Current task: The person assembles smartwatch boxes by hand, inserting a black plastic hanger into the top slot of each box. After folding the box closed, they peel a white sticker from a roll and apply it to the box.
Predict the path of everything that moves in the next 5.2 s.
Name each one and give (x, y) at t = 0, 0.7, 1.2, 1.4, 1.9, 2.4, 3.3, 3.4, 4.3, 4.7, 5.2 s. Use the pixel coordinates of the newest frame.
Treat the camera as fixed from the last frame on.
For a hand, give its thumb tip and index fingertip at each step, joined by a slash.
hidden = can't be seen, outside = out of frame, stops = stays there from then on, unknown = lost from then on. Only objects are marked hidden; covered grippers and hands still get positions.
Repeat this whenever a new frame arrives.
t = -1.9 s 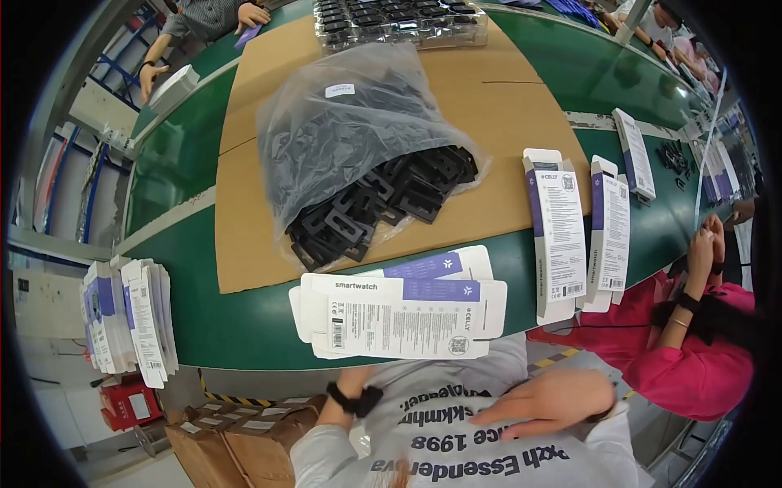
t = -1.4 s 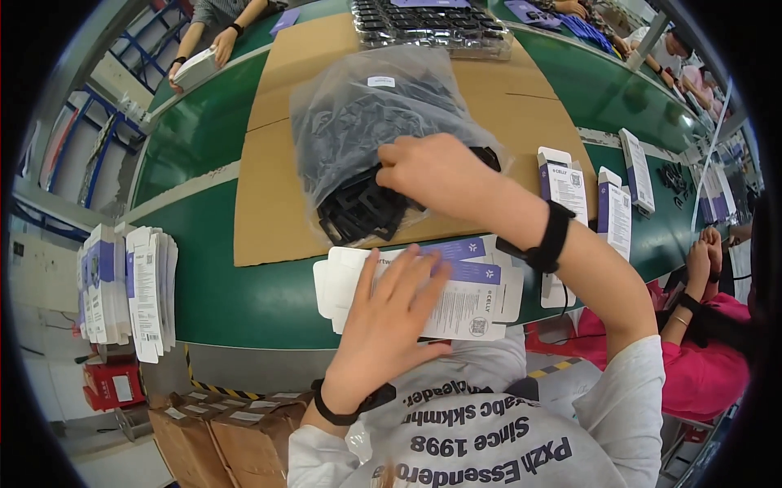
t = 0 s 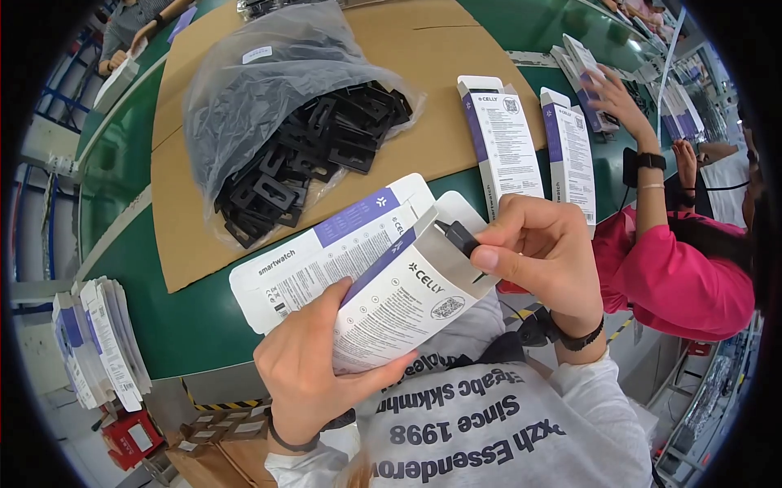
white and purple smartwatch box: (401, 299) (393, 304) (395, 298) (406, 302) (411, 298) (454, 308) (520, 145) (513, 134) stops
white and purple smartwatch box: (328, 256) (328, 256) (328, 256) (328, 256) (328, 256) (328, 256) (328, 256) (328, 256) (323, 268) (360, 297) (380, 305)
black plastic hanger: (461, 238) (443, 240) (443, 256) (458, 265) (444, 244) (487, 274) (490, 83) stops
black plastic hanger: hidden hidden hidden hidden hidden hidden hidden hidden (400, 107) (441, 223) (448, 232)
left hand: (403, 347)/(346, 284) (398, 350)/(336, 286) (399, 346)/(339, 290) (406, 350)/(347, 293) (406, 341)/(355, 288) (454, 338)/(409, 304) (394, 300)/(346, 220) (373, 305)/(317, 226) (375, 312)/(298, 232) (397, 333)/(323, 285) (411, 339)/(336, 289)
right hand: (474, 257)/(478, 248) (455, 263)/(459, 247) (453, 283)/(439, 227) (452, 284)/(434, 239) (443, 257)/(428, 225) (453, 325)/(447, 301) (520, 182)/(544, 121) (457, 167)/(450, 108) (406, 131)/(376, 87) (453, 233)/(450, 212) (460, 252)/(461, 237)

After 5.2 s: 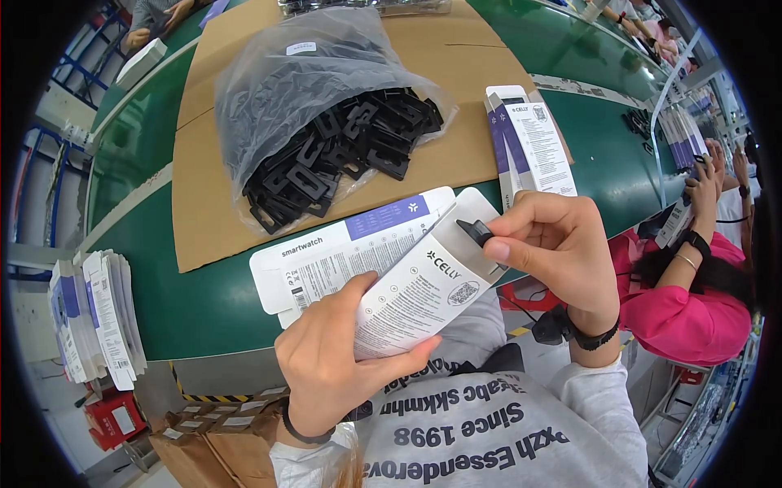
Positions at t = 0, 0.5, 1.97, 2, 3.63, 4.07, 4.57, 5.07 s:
white and purple smartwatch box: (415, 290) (415, 287) (458, 290) (462, 284) (563, 170) stops
white and purple smartwatch box: (342, 254) (342, 254) (342, 254) (342, 254) (342, 254) (326, 266) (358, 312) (373, 314)
black plastic hanger: (477, 232) (464, 244) (473, 237) (475, 223) hidden hidden hidden hidden
black plastic hanger: hidden hidden hidden hidden (405, 150) (457, 229) (475, 219) (434, 265)
left hand: (430, 332)/(367, 278) (424, 328)/(362, 277) (442, 314)/(418, 290) (444, 313)/(430, 291) (378, 308)/(331, 221) (353, 319)/(301, 228) (374, 345)/(310, 301) (389, 349)/(326, 302)
right hand: (486, 251)/(487, 237) (474, 272)/(458, 213) (473, 304)/(471, 284) (485, 284)/(483, 276) (431, 159)/(425, 147) (468, 230)/(472, 216) (480, 234)/(485, 211) (440, 275)/(454, 269)

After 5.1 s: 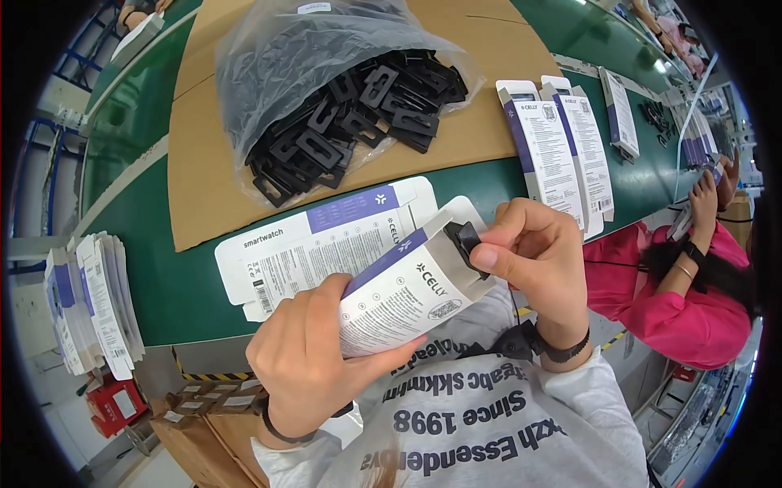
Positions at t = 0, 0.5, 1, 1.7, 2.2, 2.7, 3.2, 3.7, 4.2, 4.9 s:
white and purple smartwatch box: (393, 296) (393, 294) (407, 292) (434, 274) (462, 282) (504, 232) (576, 132) (558, 140) stops
white and purple smartwatch box: (324, 250) (324, 250) (324, 250) (324, 250) (324, 250) (324, 250) (324, 250) (324, 250) (324, 250) (364, 259)
black plastic hanger: (466, 244) (460, 243) (466, 254) (492, 255) (511, 255) (520, 152) (558, 61) (528, 72) stops
black plastic hanger: hidden hidden hidden hidden hidden hidden (432, 115) (400, 122) (485, 145) (551, 199)
left hand: (406, 333)/(341, 282) (407, 323)/(343, 278) (414, 321)/(350, 278) (437, 305)/(380, 261) (454, 313)/(390, 290) (493, 274)/(478, 263) (498, 412)/(478, 394) outside (383, 331)/(374, 288) (392, 315)/(323, 198)
right hand: (470, 256)/(484, 249) (465, 265)/(480, 252) (466, 283)/(447, 223) (475, 235)/(461, 207) (528, 260)/(514, 189) (519, 262)/(525, 232) (548, 205)/(610, 153) (419, 152)/(417, 114) (472, 167)/(475, 142) (511, 227)/(531, 206)

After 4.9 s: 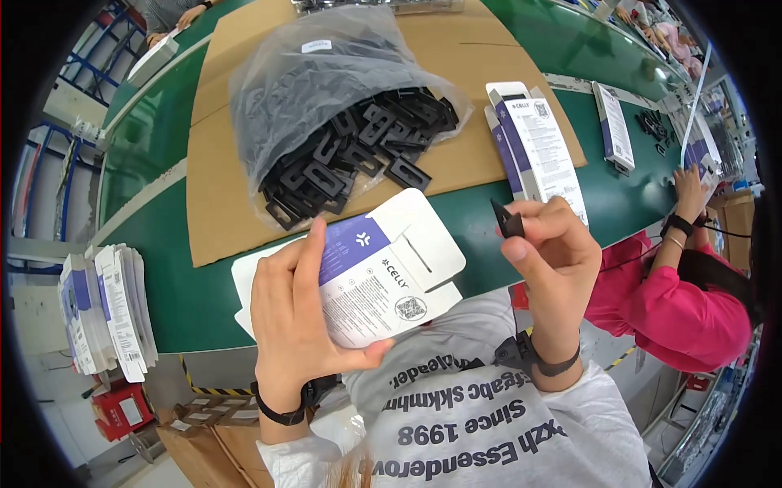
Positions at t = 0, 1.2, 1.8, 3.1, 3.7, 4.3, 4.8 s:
white and purple smartwatch box: (541, 156) (541, 156) (541, 156) (541, 156) (541, 156) (561, 148) (568, 157)
white and purple smartwatch box: (360, 278) (397, 303) (412, 304) (422, 294) (451, 221) (524, 170) (524, 170)
black plastic hanger: (507, 221) (443, 252) (450, 265) (471, 251) (437, 131) (499, 116) (499, 116)
left hand: (388, 330)/(323, 224) (413, 334)/(373, 267) (419, 332)/(389, 265) (446, 322)/(392, 270) (461, 251)/(429, 228) (489, 225)/(460, 172) (353, 311)/(322, 226)
right hand: (491, 247)/(508, 227) (453, 269)/(460, 255) (452, 282)/(438, 247) (500, 284)/(499, 222) (541, 234)/(564, 204) (540, 220)/(552, 168) (432, 167)/(436, 156)

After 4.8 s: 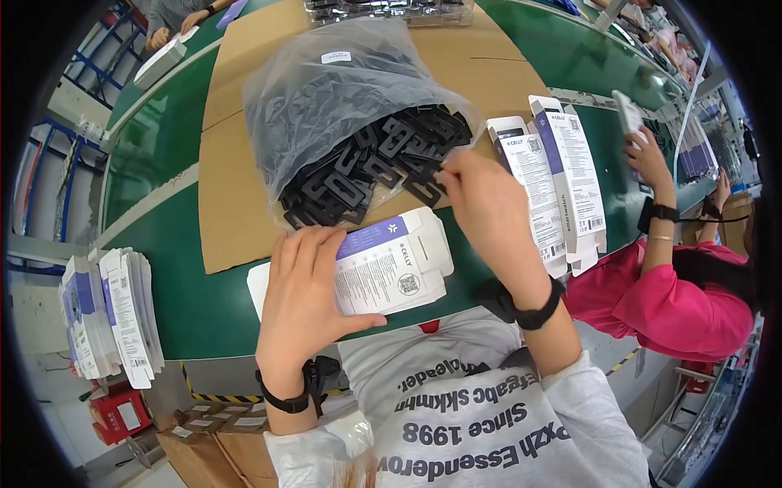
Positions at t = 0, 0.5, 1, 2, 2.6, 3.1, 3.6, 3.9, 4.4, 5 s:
white and purple smartwatch box: (572, 174) (572, 174) (572, 174) (572, 174) (572, 174) (572, 174) (587, 162) (595, 170) stops
white and purple smartwatch box: (533, 193) (533, 193) (533, 193) (533, 193) (533, 193) (533, 193) (556, 177) (563, 180) stops
white and purple smartwatch box: (354, 271) (399, 278) (415, 279) (427, 288) (431, 291) (477, 237) (527, 198) (538, 200) stops
white and purple smartwatch box: hidden (352, 261) (352, 261) (352, 261) (352, 261) (352, 261) (352, 261) (352, 261) (355, 277) (355, 295)
black plastic hanger: (424, 188) (482, 218) (473, 231) (465, 248) (464, 241) (472, 149) (509, 140) stops
black plastic hanger: hidden (424, 187) (424, 187) (424, 187) (424, 187) (424, 187) (424, 187) (424, 187) (436, 203) (429, 194)
left hand: (371, 316)/(344, 233) (411, 317)/(356, 258) (419, 324)/(371, 260) (409, 330)/(370, 265) (411, 329)/(372, 273) (469, 277)/(445, 251) (529, 229)/(488, 182) (433, 283)/(429, 231) (365, 328)/(342, 240) (361, 338)/(298, 275)
right hand: (449, 179)/(453, 168) (482, 243)/(488, 213) (483, 250)/(488, 232) (464, 263)/(447, 223) (466, 256)/(461, 207) (505, 264)/(509, 259) (577, 218)/(585, 188) (480, 212)/(469, 191) (447, 218)/(439, 190) (429, 209)/(424, 183)

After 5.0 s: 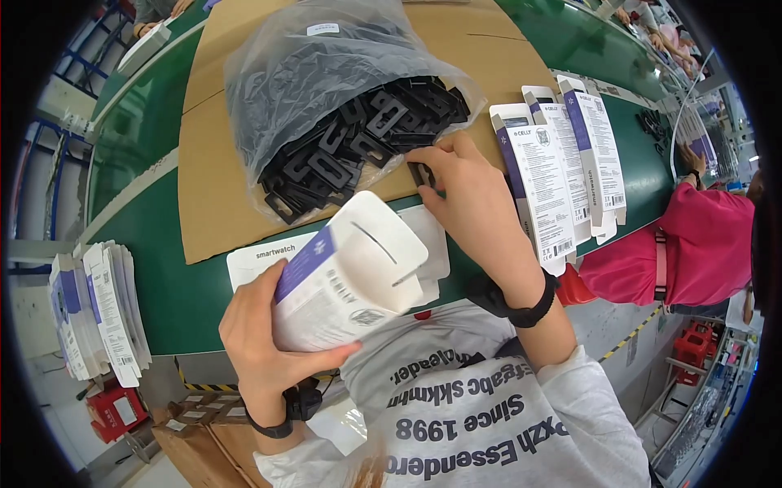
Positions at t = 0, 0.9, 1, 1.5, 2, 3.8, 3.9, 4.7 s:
white and purple smartwatch box: (342, 287) (372, 303) (370, 306) (362, 287) (376, 284) (456, 243) (479, 222) (553, 187)
black plastic hanger: (423, 174) (428, 249) (426, 251) (415, 234) (426, 223) (437, 137) (462, 134) (532, 109)
left hand: (351, 332)/(280, 266) (383, 342)/(321, 292) (381, 345)/(320, 295) (374, 331)/(307, 287) (390, 315)/(333, 273) (442, 294)/(418, 267) (449, 277)/(444, 260) (506, 297)/(510, 249)
right hand: (422, 191)/(417, 163) (439, 258)/(439, 245) (439, 264)/(441, 252) (425, 256)/(421, 231) (434, 243)/(416, 207) (491, 249)/(492, 242) (491, 246)/(502, 223) (533, 257)/(567, 207)

